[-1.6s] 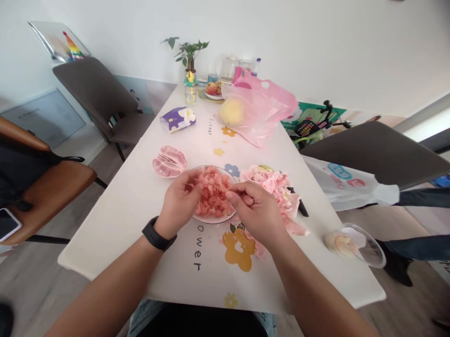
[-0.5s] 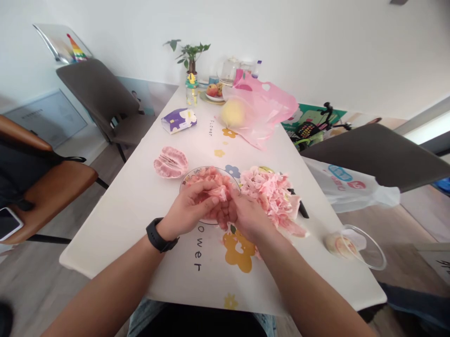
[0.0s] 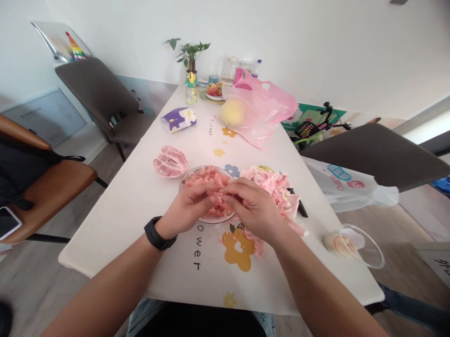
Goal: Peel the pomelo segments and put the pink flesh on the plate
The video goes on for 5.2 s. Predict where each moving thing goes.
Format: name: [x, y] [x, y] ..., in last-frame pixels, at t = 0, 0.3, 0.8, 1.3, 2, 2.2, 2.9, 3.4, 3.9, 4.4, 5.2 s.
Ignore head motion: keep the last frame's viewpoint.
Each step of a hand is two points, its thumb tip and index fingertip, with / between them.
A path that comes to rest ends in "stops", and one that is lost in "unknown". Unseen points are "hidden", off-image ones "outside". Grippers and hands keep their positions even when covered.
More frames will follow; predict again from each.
small piece of pink pomelo flesh: [218, 198] [219, 197] [218, 197] [207, 185] [209, 188] [217, 195] [219, 199] [220, 204] [220, 205] [214, 195] [215, 198]
left hand: [218, 198]/[223, 190] [219, 195]/[224, 193] [219, 191]/[221, 193] [204, 178]/[209, 179] [211, 189]/[212, 181] [218, 193]/[220, 190] [220, 197]/[221, 197] [218, 202]/[223, 199] [216, 203]/[222, 201] [213, 193]/[216, 190] [217, 201]/[219, 189]
right hand: [226, 193]/[218, 194] [227, 191]/[228, 200] [228, 194]/[225, 198] [239, 185]/[238, 190] [251, 204]/[246, 201] [226, 201]/[224, 194] [229, 199]/[233, 210] [226, 204]/[228, 208] [235, 194]/[238, 199] [269, 194]/[273, 205] [253, 205]/[247, 207]

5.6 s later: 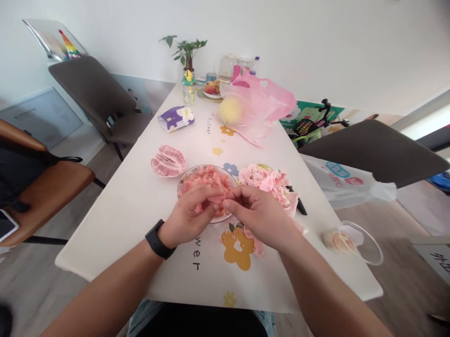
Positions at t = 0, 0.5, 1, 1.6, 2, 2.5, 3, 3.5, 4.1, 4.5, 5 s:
small piece of pink pomelo flesh: [217, 200] [218, 203] [214, 200] [220, 206] [217, 208] [201, 181] [209, 187] [211, 187] [209, 185] [209, 185] [214, 189]
left hand: [218, 204]/[224, 197] [217, 204]/[222, 201] [216, 201]/[219, 191] [219, 204]/[225, 200] [217, 205]/[220, 202] [201, 177]/[200, 180] [215, 188]/[211, 184] [219, 193]/[213, 190] [211, 189]/[206, 187] [211, 188]/[207, 185] [217, 193]/[210, 185]
right hand: [223, 200]/[227, 206] [223, 207]/[230, 214] [260, 201]/[266, 203] [241, 192]/[244, 194] [227, 186]/[229, 187] [225, 191]/[221, 197] [214, 188]/[206, 179] [212, 192]/[212, 196] [210, 186]/[209, 187] [215, 180]/[214, 183] [212, 186]/[213, 186]

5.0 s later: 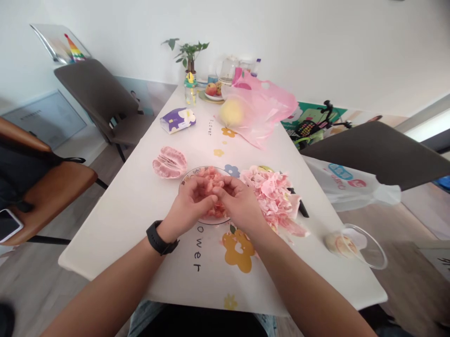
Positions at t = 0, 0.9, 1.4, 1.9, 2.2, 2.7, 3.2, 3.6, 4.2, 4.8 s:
large chunk of pomelo segments: [169, 163] [169, 163] [169, 163] [169, 163] [169, 162] [155, 161] [154, 162] [149, 158] [149, 156] [150, 160]
left hand: [218, 194]/[211, 186] [195, 177]/[199, 175] [197, 183]/[204, 176] [173, 170]/[170, 161] [171, 166]/[162, 164] [162, 165]/[152, 149] [166, 167]/[159, 148] [164, 165]/[159, 147] [165, 163]/[160, 147] [165, 167]/[161, 149]
right hand: [213, 187]/[214, 188] [230, 174]/[226, 168] [219, 186]/[212, 176] [218, 181]/[215, 169] [207, 177]/[203, 166] [173, 163]/[175, 150] [176, 165]/[179, 158] [170, 160]/[178, 159] [172, 157]/[173, 154] [178, 158]/[182, 156]

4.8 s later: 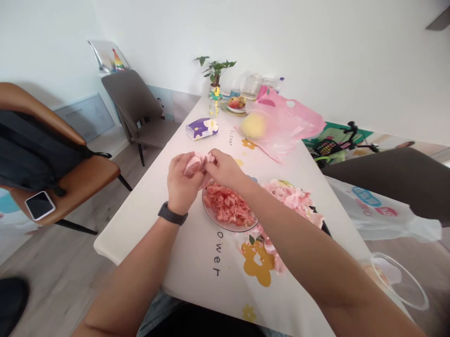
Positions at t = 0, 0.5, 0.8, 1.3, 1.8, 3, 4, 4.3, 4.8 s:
large chunk of pomelo segments: [196, 165] [194, 165] [194, 165] [192, 166] [197, 171] [198, 179] [190, 211] [188, 219] [186, 219]
single pomelo segment with membrane: hidden hidden hidden hidden hidden hidden [287, 208] [296, 215] [286, 225]
left hand: [195, 172]/[194, 155] [192, 169]/[189, 152] [192, 171]/[190, 154] [192, 168]/[186, 152] unknown
right hand: [208, 165]/[213, 163] [201, 164]/[209, 165] [205, 160]/[208, 164] [202, 168]/[207, 158] [203, 169]/[212, 163] [199, 175]/[212, 174] [293, 185]/[282, 204] [292, 192]/[280, 207] [279, 201]/[270, 222]

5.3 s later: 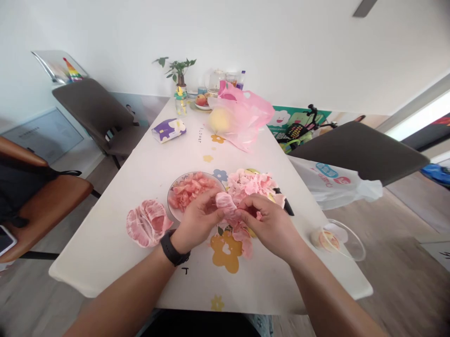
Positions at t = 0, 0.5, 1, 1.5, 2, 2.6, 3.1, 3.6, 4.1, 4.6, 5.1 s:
single pomelo segment with membrane: [229, 205] [219, 202] [216, 201] [213, 198] [209, 196] [205, 198] [217, 204] [214, 203] [206, 197] [203, 198] [214, 209]
left hand: [232, 208]/[229, 196] [223, 207]/[219, 194] [218, 204]/[215, 192] [220, 202]/[215, 193] [215, 197]/[210, 194] [205, 187]/[207, 190] [212, 191]/[216, 198] [211, 192]/[215, 198] [205, 187]/[204, 193] [214, 200]/[205, 196] [221, 213]/[218, 203]
right hand: [239, 208]/[242, 216] [230, 205]/[233, 216] [226, 206]/[230, 214] [223, 205]/[228, 213] [225, 204]/[221, 203] [230, 221]/[217, 218] [247, 217]/[247, 226] [249, 205]/[251, 214] [208, 241]/[196, 244] [256, 204]/[251, 201] [231, 204]/[227, 205]

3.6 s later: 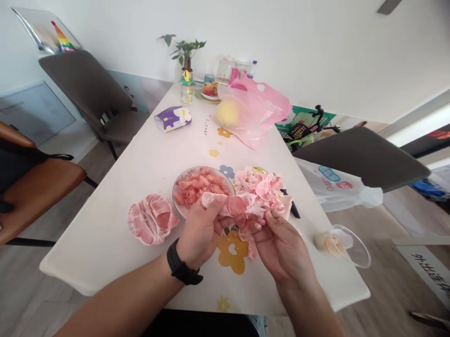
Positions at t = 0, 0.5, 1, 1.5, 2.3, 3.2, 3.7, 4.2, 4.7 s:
single pomelo segment with membrane: [229, 204] [219, 197] [218, 198] [227, 210] [227, 214] [228, 215] [232, 221] [232, 217] [229, 205]
left hand: [229, 193]/[229, 199] [220, 186]/[216, 192] [231, 201]/[219, 196] [235, 214]/[232, 204] [233, 218]/[236, 210] [233, 219]/[236, 209] [238, 226]/[239, 213] [241, 220]/[234, 210] [234, 210]/[223, 202]
right hand: [267, 208]/[268, 219] [220, 243]/[208, 247] [270, 207]/[264, 202] [246, 206]/[240, 206] [245, 207]/[242, 215] [247, 207]/[246, 215] [254, 213]/[254, 219] [254, 210]/[252, 216] [259, 206]/[258, 208]

